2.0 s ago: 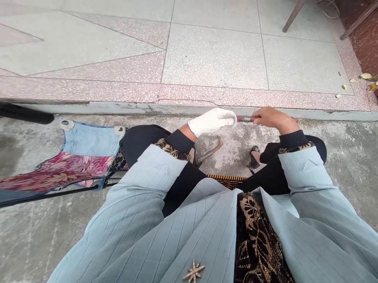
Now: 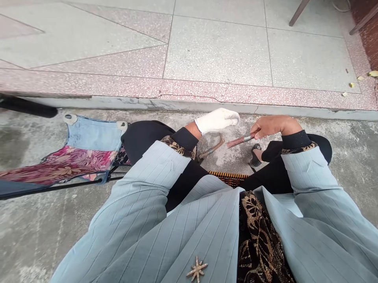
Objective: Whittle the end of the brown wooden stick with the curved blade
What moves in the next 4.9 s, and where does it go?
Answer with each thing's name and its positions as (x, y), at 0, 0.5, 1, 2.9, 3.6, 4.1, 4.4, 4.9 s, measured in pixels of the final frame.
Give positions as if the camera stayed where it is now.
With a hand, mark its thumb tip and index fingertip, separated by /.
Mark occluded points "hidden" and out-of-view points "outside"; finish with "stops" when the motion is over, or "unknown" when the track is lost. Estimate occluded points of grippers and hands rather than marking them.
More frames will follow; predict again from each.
brown wooden stick with wire wrapping: (252, 137) (265, 92) (248, 141) (262, 105) (251, 136) (262, 99) (255, 136) (267, 97)
small coil of thin gray wire: (234, 118) (240, 125) (228, 107) (226, 110) (228, 115) (239, 125) (231, 114) (240, 126)
left hand: (237, 123)/(237, 126) (242, 130)/(241, 134) (229, 111)/(232, 114) (229, 113)/(230, 115) (231, 120)/(232, 123) (241, 130)/(239, 134) (233, 118)/(233, 122) (242, 130)/(241, 135)
right hand: (254, 140)/(255, 135) (260, 97)/(263, 99) (251, 144)/(249, 139) (257, 112)/(255, 113) (255, 138)/(253, 137) (261, 105)/(259, 105) (259, 138)/(257, 137) (265, 103)/(264, 103)

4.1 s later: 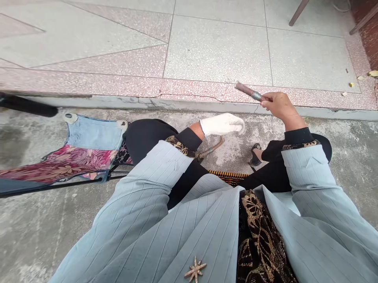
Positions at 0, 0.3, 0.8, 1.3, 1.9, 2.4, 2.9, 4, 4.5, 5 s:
brown wooden stick with wire wrapping: (262, 99) (255, 136) (267, 96) (272, 96) (260, 136) (286, 77) (310, 63) (344, 63) (255, 76) (254, 116)
small coil of thin gray wire: (239, 125) (231, 114) (240, 126) (232, 116) (233, 119) (240, 118) (234, 121) (235, 102) (235, 92) (236, 106)
left hand: (241, 130)/(239, 134) (233, 118)/(233, 121) (242, 130)/(241, 134) (234, 119)/(232, 123) (242, 121)/(235, 127) (240, 106)/(248, 122) (240, 127)/(239, 132) unknown
right hand: (261, 105)/(259, 105) (259, 137)/(257, 137) (265, 103)/(264, 103) (267, 103)/(268, 106) (265, 137)/(263, 138) (282, 83)/(270, 87) (307, 67)/(291, 61) (334, 69)/(339, 68) (256, 76)/(250, 80) (256, 118)/(257, 120)

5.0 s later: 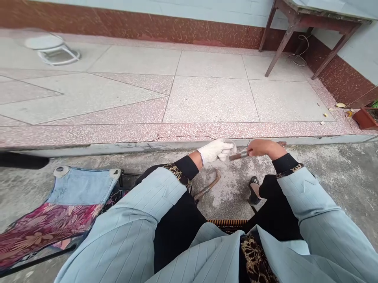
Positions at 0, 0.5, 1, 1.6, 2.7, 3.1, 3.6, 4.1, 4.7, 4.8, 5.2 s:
brown wooden stick with wire wrapping: (249, 153) (255, 131) (260, 125) (257, 162) (244, 135) (249, 130) (247, 139) (251, 133) (248, 134) (248, 133) (250, 128)
small coil of thin gray wire: (230, 148) (236, 154) (232, 144) (230, 146) (236, 145) (235, 142) (234, 143) (231, 140) (231, 139) (230, 138) (233, 140)
left hand: (238, 147)/(234, 153) (242, 157)/(240, 160) (237, 147)/(236, 152) (238, 149)/(235, 153) (244, 150)/(244, 150) (239, 148)/(241, 146) (242, 146)/(240, 148) (239, 139)/(239, 145) (239, 140)/(237, 144) (237, 140)/(237, 143) (235, 141)/(233, 142)
right hand: (251, 154)/(252, 156) (254, 134)/(254, 136) (258, 129)/(259, 132) (261, 169)/(256, 167) (235, 145)/(238, 141) (240, 138)/(243, 137) (236, 147)/(241, 144) (239, 141)/(242, 139) (237, 142)/(242, 141) (236, 142)/(241, 141) (236, 136)/(242, 137)

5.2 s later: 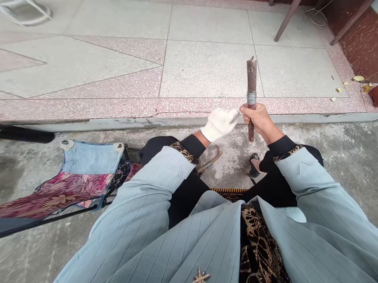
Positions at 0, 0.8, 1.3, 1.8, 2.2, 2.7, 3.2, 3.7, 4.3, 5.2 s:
brown wooden stick with wire wrapping: (252, 101) (252, 100) (253, 101) (257, 105) (266, 103) (247, 148) (250, 111) (256, 132) (248, 110) (246, 114)
small coil of thin gray wire: (233, 115) (230, 116) (233, 115) (227, 110) (221, 120) (224, 121) (228, 123) (232, 125) (231, 120) (229, 120)
left hand: (235, 116)/(233, 117) (239, 114)/(240, 120) (244, 118)/(242, 122) (228, 111)/(228, 111) (224, 120)/(222, 120) (222, 127)/(226, 126) (238, 127)/(235, 127) (240, 129)/(239, 132) (240, 121)/(241, 124) (233, 118)/(233, 118)
right hand: (236, 109)/(243, 110) (236, 106)/(243, 109) (235, 107)/(242, 111) (243, 101)/(252, 105) (260, 91)/(260, 101) (250, 153)/(248, 154) (248, 116)/(250, 119) (259, 138)/(255, 140) (240, 115)/(243, 115) (237, 119)/(243, 117)

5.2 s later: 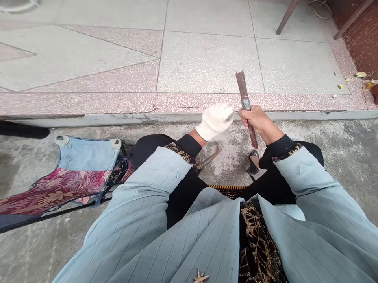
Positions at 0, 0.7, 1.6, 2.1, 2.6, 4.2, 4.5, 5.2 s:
brown wooden stick with wire wrapping: (247, 110) (247, 114) (246, 115) (248, 115) hidden (258, 101) (256, 113) (251, 140)
small coil of thin gray wire: (229, 116) (231, 118) (231, 120) (227, 120) hidden (235, 123) (229, 121) (230, 122)
left hand: (233, 114)/(233, 115) (236, 122)/(235, 123) (241, 122)/(238, 125) (229, 119)/(228, 120) (235, 137)/(235, 139) (237, 125)/(237, 128) (231, 124)/(231, 125) (233, 125)/(234, 127)

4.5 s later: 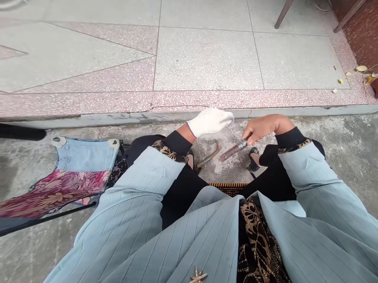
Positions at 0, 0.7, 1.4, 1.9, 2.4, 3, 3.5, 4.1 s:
brown wooden stick with wire wrapping: (255, 109) (250, 137) (255, 125) (263, 93) (249, 135) (258, 110) (254, 111) (248, 146)
small coil of thin gray wire: (227, 119) (229, 120) (230, 120) (234, 123) (229, 117) (236, 126) (224, 117) (225, 128)
left hand: (229, 122)/(229, 123) (231, 122)/(233, 124) (234, 122)/(234, 126) (237, 124)/(237, 128) (231, 121)/(231, 124) (238, 129)/(237, 132) (227, 118)/(228, 121) (227, 130)/(228, 130)

